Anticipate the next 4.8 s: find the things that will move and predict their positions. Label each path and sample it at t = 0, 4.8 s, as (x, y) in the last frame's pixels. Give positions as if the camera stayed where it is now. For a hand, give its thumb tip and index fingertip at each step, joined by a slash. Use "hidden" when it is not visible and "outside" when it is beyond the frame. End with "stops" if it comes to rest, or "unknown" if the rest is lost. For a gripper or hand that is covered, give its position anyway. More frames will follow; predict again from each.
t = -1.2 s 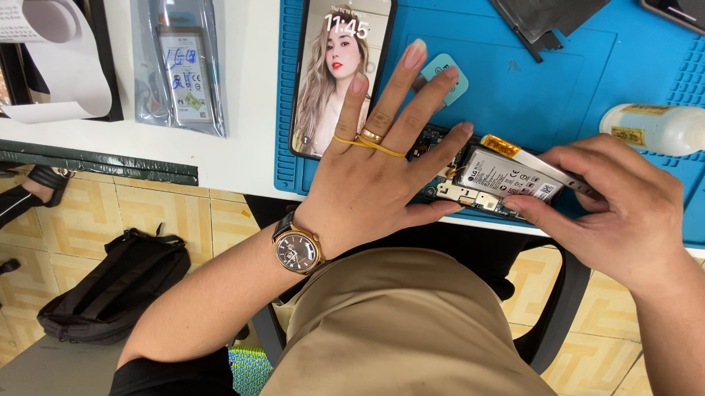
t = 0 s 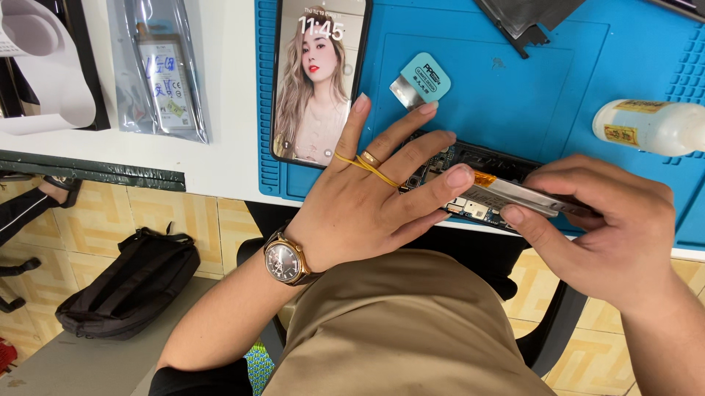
white LG phone battery: (518, 195) outside
left hand: (453, 205)/(466, 181) (472, 222)/(467, 160)
right hand: (507, 211)/(526, 195) (625, 261)/(641, 239)

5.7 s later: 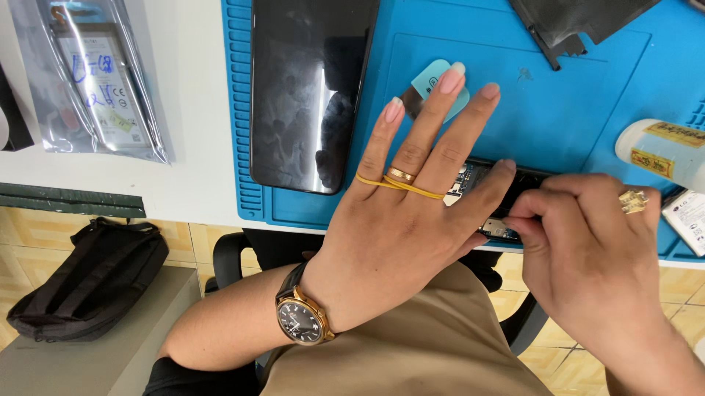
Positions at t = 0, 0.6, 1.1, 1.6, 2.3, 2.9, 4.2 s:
left hand: (490, 203)/(504, 176) (496, 205)/(505, 177) (485, 213)/(517, 189) (466, 181)/(556, 197) (471, 178)/(548, 175) (470, 200)/(543, 161) (419, 213)/(429, 167)
right hand: (520, 213)/(528, 215) (506, 228)/(506, 231) (498, 237)/(493, 225) (499, 227)/(497, 234) (554, 174)/(528, 184) (579, 203)/(576, 203) (575, 215)/(550, 221)

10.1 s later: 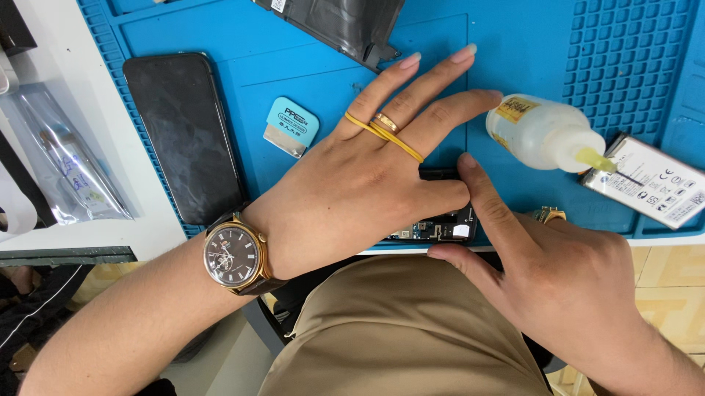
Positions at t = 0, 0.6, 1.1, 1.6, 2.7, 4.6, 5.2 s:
white LG phone battery: (648, 181) (648, 181) (648, 181) (648, 181) (648, 181) (648, 188) (414, 324)
left hand: (460, 184)/(451, 198) (459, 152)/(424, 176) (458, 217)/(436, 171) (433, 164)/(433, 179) (350, 162)/(351, 172) unknown
right hand: (436, 260)/(470, 169) (440, 254)/(473, 164) (438, 244)/(476, 158) (438, 255)/(494, 171) (437, 247)/(477, 160) (601, 253)/(608, 220) (430, 341)/(444, 321)

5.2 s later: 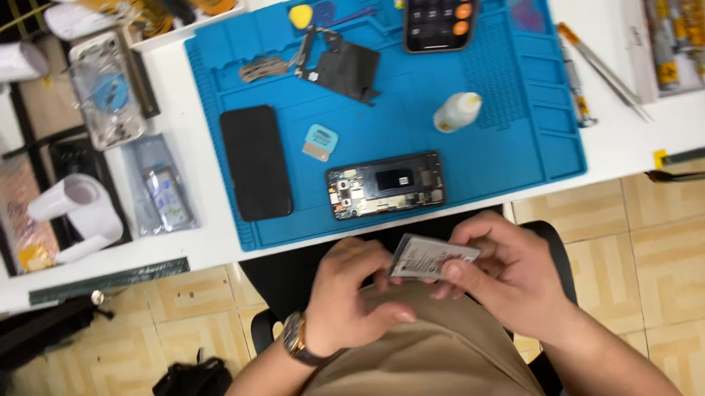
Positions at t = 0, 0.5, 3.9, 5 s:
white LG phone battery: (436, 260) (377, 264) (177, 177) (177, 177)
left hand: (403, 312)/(390, 293) (378, 269)/(392, 286) (158, 290)/(137, 260) (276, 209)/(276, 194)
right hand: (450, 270)/(458, 255) (397, 290)/(394, 303) (651, 82)/outside unknown

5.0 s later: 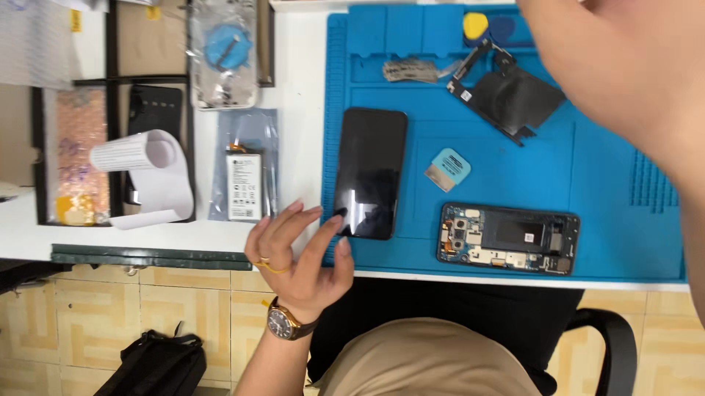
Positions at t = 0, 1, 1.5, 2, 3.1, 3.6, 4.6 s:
white LG phone battery: (245, 186) (250, 190) (229, 204) (259, 199) (254, 241) (247, 290) (264, 215)
translucent anti-static bag: (245, 160) (245, 160) (258, 207) (287, 206) (285, 209) (296, 265) (280, 195)
gray replacement phone battery: hidden hidden (274, 203) (294, 206) (294, 212) (297, 262) (566, 288)
left hand: (341, 246)/(342, 227) (277, 208)/(257, 190) (224, 222)/(227, 198) (251, 226)/(256, 201) (293, 244)/(265, 224) (300, 300)/(283, 242) (248, 213)/(229, 191)

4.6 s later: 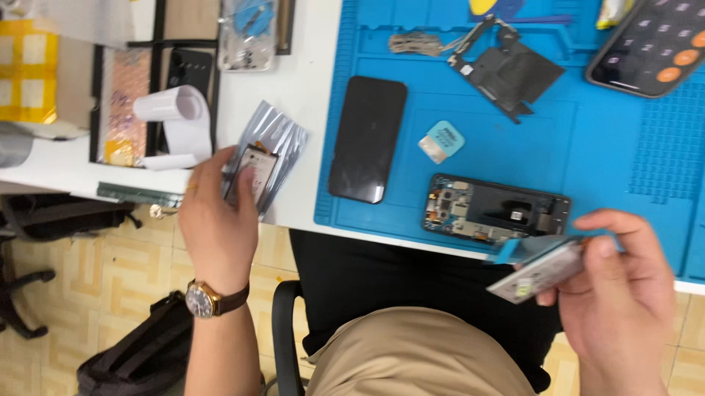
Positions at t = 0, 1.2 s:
translucent anti-static bag: (268, 157) (247, 163)
gray replacement phone battery: (540, 272) (386, 278)
clear blue protective film: (540, 246) (476, 251)
left hand: (244, 175)/(228, 153) (368, 292)/(386, 293)
right hand: (600, 243)/(581, 228) (517, 242)/(528, 241)

